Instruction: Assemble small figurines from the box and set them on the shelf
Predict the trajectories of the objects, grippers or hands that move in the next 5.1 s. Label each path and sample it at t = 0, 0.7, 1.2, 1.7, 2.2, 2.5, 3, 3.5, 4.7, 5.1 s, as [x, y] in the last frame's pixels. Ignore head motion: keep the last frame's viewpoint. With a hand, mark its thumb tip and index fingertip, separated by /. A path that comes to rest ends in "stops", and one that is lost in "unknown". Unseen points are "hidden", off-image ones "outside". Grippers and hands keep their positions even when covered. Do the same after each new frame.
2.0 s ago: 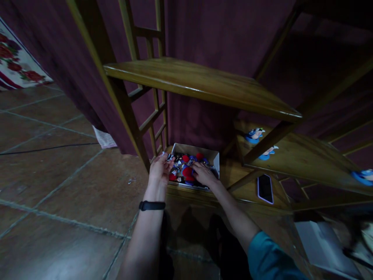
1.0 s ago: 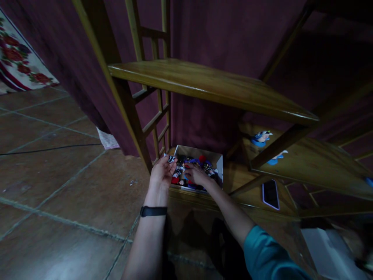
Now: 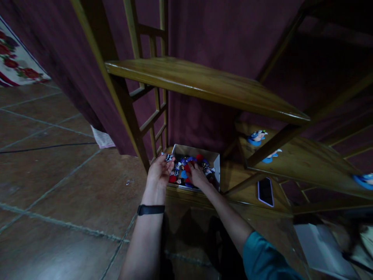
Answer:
small black-and-white figurine: [170, 158] [170, 158] [171, 158] [170, 158] [172, 158] [172, 158] [171, 159] [173, 160] hidden [198, 167]
round light-blue figurine base: hidden hidden hidden hidden hidden [188, 179] [192, 168] [196, 181] [202, 175] [202, 175]
left hand: [167, 156]/[166, 155] [168, 156]/[168, 156] [167, 156]/[168, 154] [168, 156]/[169, 154] [169, 155]/[170, 154] [169, 156]/[170, 155] [168, 156]/[169, 156] [171, 157]/[172, 156] [203, 168]/[200, 168] [205, 171]/[202, 170]
right hand: [187, 174]/[187, 163] [189, 174]/[187, 169] [188, 175]/[187, 171] [185, 175]/[185, 171] [193, 172]/[189, 168] [192, 177]/[186, 174] [195, 166]/[193, 165] [198, 179]/[198, 178] [206, 179]/[202, 175] [208, 175]/[205, 168]

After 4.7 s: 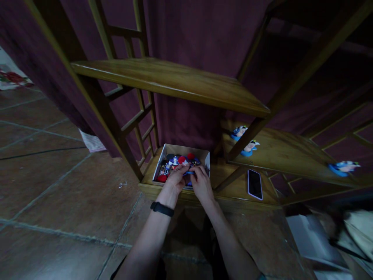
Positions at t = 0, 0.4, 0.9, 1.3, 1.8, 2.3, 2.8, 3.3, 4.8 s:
small black-and-white figurine: hidden [184, 164] [196, 167] [201, 165] [202, 165] [202, 165] [203, 165] stops
round light-blue figurine base: [189, 173] [189, 172] [189, 172] [191, 169] [187, 169] [187, 169] [191, 169] [195, 168] [198, 167]
left hand: [190, 165]/[187, 166] [191, 168]/[189, 167] [194, 177]/[196, 168] [196, 177]/[196, 163] [183, 163]/[191, 167] [187, 163]/[187, 167] [193, 175]/[193, 168] [199, 175]/[200, 171] [198, 171]/[194, 169]
right hand: [193, 176]/[188, 172] [195, 172]/[193, 166] [195, 169]/[195, 165] [202, 166]/[201, 163] [203, 166]/[203, 165] [202, 166]/[202, 164] [203, 166]/[204, 163] stops

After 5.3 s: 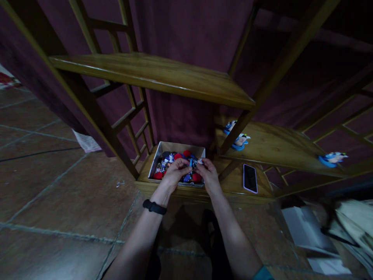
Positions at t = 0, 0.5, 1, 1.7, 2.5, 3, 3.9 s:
small black-and-white figurine: [199, 162] [199, 163] [199, 164] [198, 165] [200, 167] [201, 169] [203, 169]
left hand: [194, 169]/[189, 165] [193, 168]/[189, 164] [195, 170]/[190, 165] [193, 166]/[189, 165] [190, 174]/[197, 168] [191, 175]/[198, 169] [194, 177]/[201, 170]
right hand: [198, 164]/[199, 161] [197, 164]/[199, 162] [197, 166]/[198, 163] [195, 168]/[196, 163] [197, 172]/[199, 166] stops

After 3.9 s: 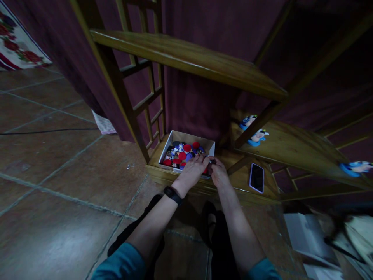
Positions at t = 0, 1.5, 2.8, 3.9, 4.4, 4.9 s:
round light-blue figurine base: hidden [202, 157] [198, 159] [206, 164] stops
left hand: [203, 167]/[210, 161] [201, 157]/[199, 156] [196, 158]/[195, 159] [205, 162]/[201, 165] stops

